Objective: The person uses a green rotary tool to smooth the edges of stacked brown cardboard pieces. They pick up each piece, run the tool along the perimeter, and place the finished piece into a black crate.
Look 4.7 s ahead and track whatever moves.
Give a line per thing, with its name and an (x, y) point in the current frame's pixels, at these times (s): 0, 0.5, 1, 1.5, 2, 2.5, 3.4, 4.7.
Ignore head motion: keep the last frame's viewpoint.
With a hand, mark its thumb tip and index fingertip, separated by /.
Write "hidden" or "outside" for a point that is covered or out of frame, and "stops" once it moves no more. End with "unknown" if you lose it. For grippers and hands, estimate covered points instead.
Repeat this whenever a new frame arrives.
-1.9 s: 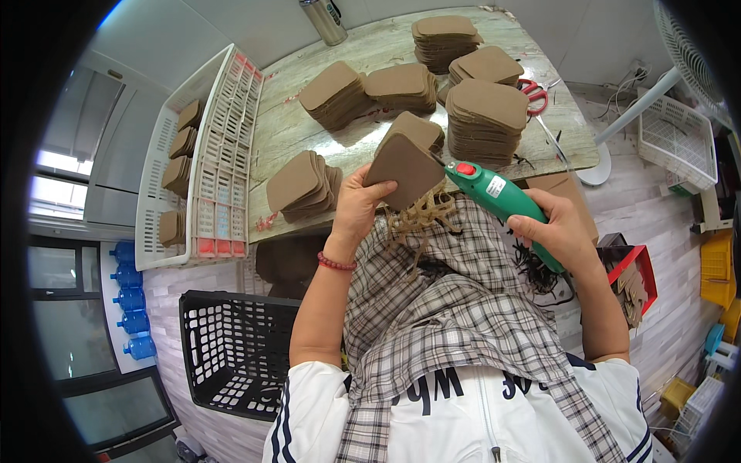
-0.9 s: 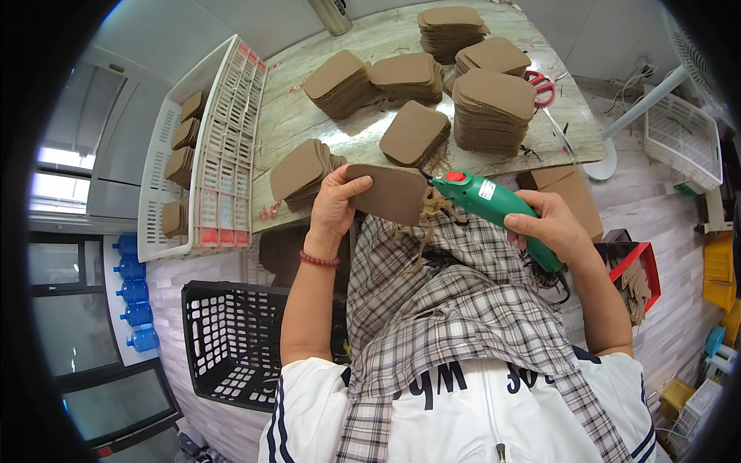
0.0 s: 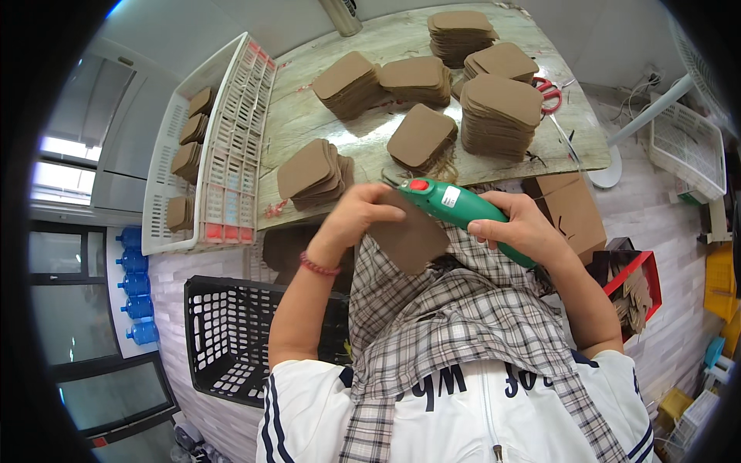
green electric cutter: (463, 208) (494, 209) (500, 200) (490, 181) (494, 166) (510, 155) (501, 192) (482, 217)
brown cardboard piece: (409, 233) (298, 168) stops
brown cardboard piece: (420, 134) (420, 134) (402, 120) (381, 109) (413, 125) (420, 139) (420, 193) (420, 234)
left hand: (398, 212)/(404, 199) (372, 144)/(348, 116) (400, 135)/(386, 138) (389, 127)/(382, 115) (424, 142)/(415, 127) (423, 157)/(418, 138) (403, 201)/(410, 181) (411, 213)/(412, 202)
right hand: (472, 229)/(470, 220) (497, 225)/(497, 223) (502, 218)/(501, 212) (488, 201)/(490, 191) (491, 185)/(493, 178) (515, 180)/(514, 179) (509, 213)/(508, 205) (487, 234)/(488, 230)

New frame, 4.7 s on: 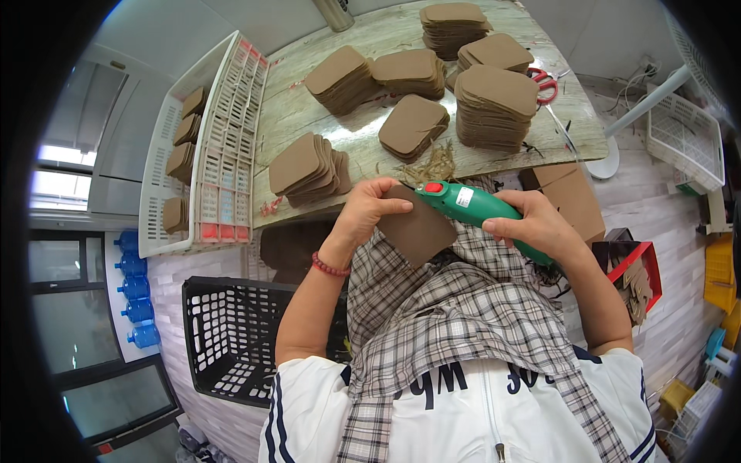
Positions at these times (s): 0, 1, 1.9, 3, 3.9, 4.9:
green electric cutter: (479, 208) (496, 198) (489, 176) (518, 171) (502, 189) (482, 204)
brown cardboard piece: (417, 227) (294, 161) stops
brown cardboard piece: (412, 124) (412, 124) (389, 108) (417, 149) (409, 186) (415, 216)
left hand: (408, 206)/(409, 195) (410, 133)/(386, 116) (390, 119)/(384, 109) (408, 159)/(409, 139) (397, 184)/(393, 168) (410, 198)/(410, 188)
right hand: (485, 226)/(486, 222) (498, 215)/(499, 213) (488, 197)/(489, 187) (525, 193)/(523, 188) (512, 208)/(511, 208) (488, 224)/(488, 217)

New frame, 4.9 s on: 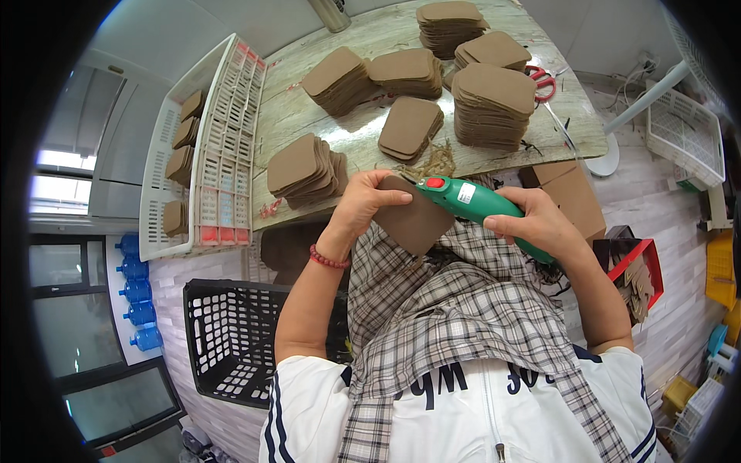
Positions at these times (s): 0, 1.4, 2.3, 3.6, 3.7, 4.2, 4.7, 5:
green electric cutter: (480, 204) (499, 183) (493, 161) (503, 184) (503, 186) (496, 201) (485, 207) (466, 203)
brown cardboard piece: (413, 216) (295, 160) stops
brown cardboard piece: (409, 125) (378, 104) (407, 118) (430, 186) (426, 191) (393, 193) (415, 215) (416, 231)
left hand: (408, 199)/(408, 188) (385, 117)/(373, 113) (416, 130)/(402, 115) (417, 196)/(423, 172) (412, 199)/(421, 175) (378, 176)/(376, 169) (406, 196)/(406, 186) (410, 205)/(411, 190)
right hand: (487, 223)/(487, 217) (498, 200)/(497, 195) (494, 181)/(493, 176) (512, 204)/(510, 197) (512, 205)/(510, 201) (507, 219)/(506, 217) (492, 225)/(492, 221) (475, 219)/(474, 214)

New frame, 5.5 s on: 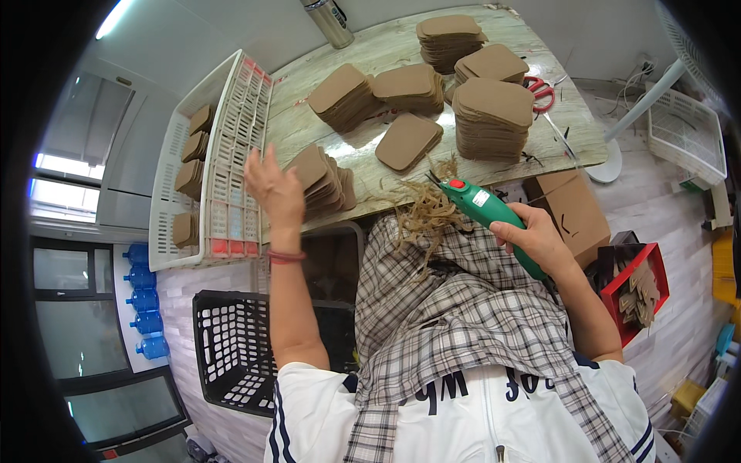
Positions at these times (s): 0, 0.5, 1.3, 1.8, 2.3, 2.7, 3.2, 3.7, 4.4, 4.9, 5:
green electric cutter: (490, 212) (494, 204) (486, 186) (493, 162) (512, 187) (502, 200) (502, 206) (496, 216) (469, 206) (498, 208) (498, 205)
brown cardboard piece: (408, 140) (412, 138) (391, 129) (422, 145) (417, 169) (424, 192) (410, 203) (403, 212) (415, 232) (298, 174) (298, 174)
left hand: (294, 165)/(276, 145) (403, 152)/(383, 145) (397, 139)/(382, 128) (431, 159)/(420, 140) (410, 180)/(409, 157) (416, 202)/(418, 177) (398, 201)/(396, 185) (392, 194)/(390, 185) (398, 207)/(393, 179) (301, 157)/(290, 139) (374, 144)/(371, 122)
right hand: (493, 226)/(494, 226) (496, 221)/(496, 218) (484, 206)/(486, 196) (493, 183)/(494, 182) (519, 206)/(519, 204) (509, 222)/(510, 212) (511, 223)/(510, 223) (504, 235)/(503, 230) (478, 225)/(475, 219) (503, 224)/(501, 220) (504, 222)/(502, 219)

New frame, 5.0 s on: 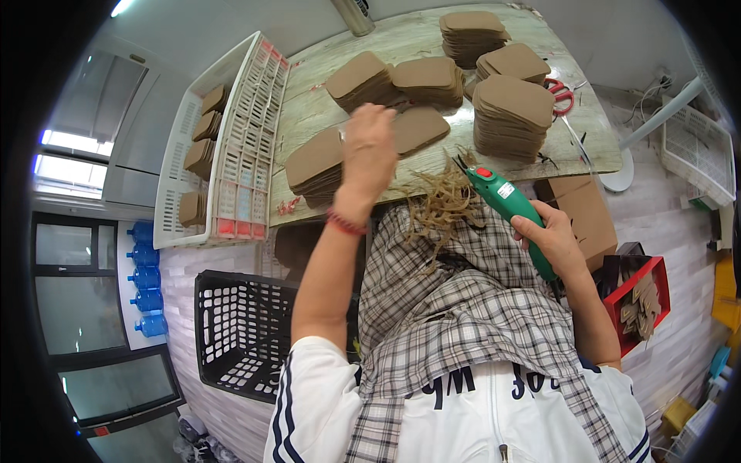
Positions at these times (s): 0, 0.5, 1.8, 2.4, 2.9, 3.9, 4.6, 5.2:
green electric cutter: (512, 204) (511, 201) hidden (517, 166) (534, 187) (518, 208) (509, 223) (502, 206)
brown cardboard piece: (417, 130) (418, 139) (412, 113) (445, 132) (440, 159) (417, 195) (430, 219) (377, 196)
left hand: (391, 133)/(389, 111) (416, 148)/(398, 142) (415, 123)/(406, 111) (450, 146)/(439, 128) (432, 170)/(433, 151) (406, 179)/(403, 172) (426, 202)/(427, 193) (358, 180)/(356, 158)

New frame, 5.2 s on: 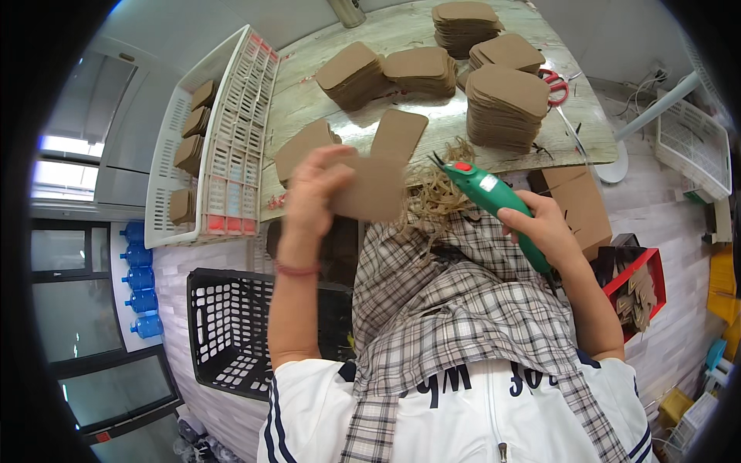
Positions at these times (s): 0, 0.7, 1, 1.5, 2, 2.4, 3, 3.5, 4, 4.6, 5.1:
green electric cutter: (497, 197) (510, 200) (507, 193) (503, 180) (509, 168) (519, 156) (528, 193) (516, 190) (513, 201) (503, 214) (488, 218)
brown cardboard piece: (368, 189) (301, 149) stops
brown cardboard piece: (398, 135) (403, 133) (399, 127) (401, 107) (429, 119) (441, 139) (434, 163) (443, 188) (403, 190) (413, 208) (424, 236)
left hand: (348, 172)/(345, 150) (396, 146)/(372, 127) (399, 137)/(388, 135) (405, 118)/(398, 107) (435, 133)/(428, 120) (448, 154)/(442, 139) (422, 176)/(426, 156) (429, 199)/(434, 180) (385, 176)/(385, 169) (402, 191)/(404, 184) (420, 215)/(422, 207)
right hand: (500, 214)/(499, 213) (513, 216)/(511, 213) (509, 209)/(507, 206) (501, 199)/(502, 191) (508, 187)/(508, 184) (520, 177)/(518, 177) (535, 212)/(535, 209) (523, 210)/(520, 199) (523, 221)/(518, 215) (513, 237)/(510, 225) (496, 238)/(494, 228)

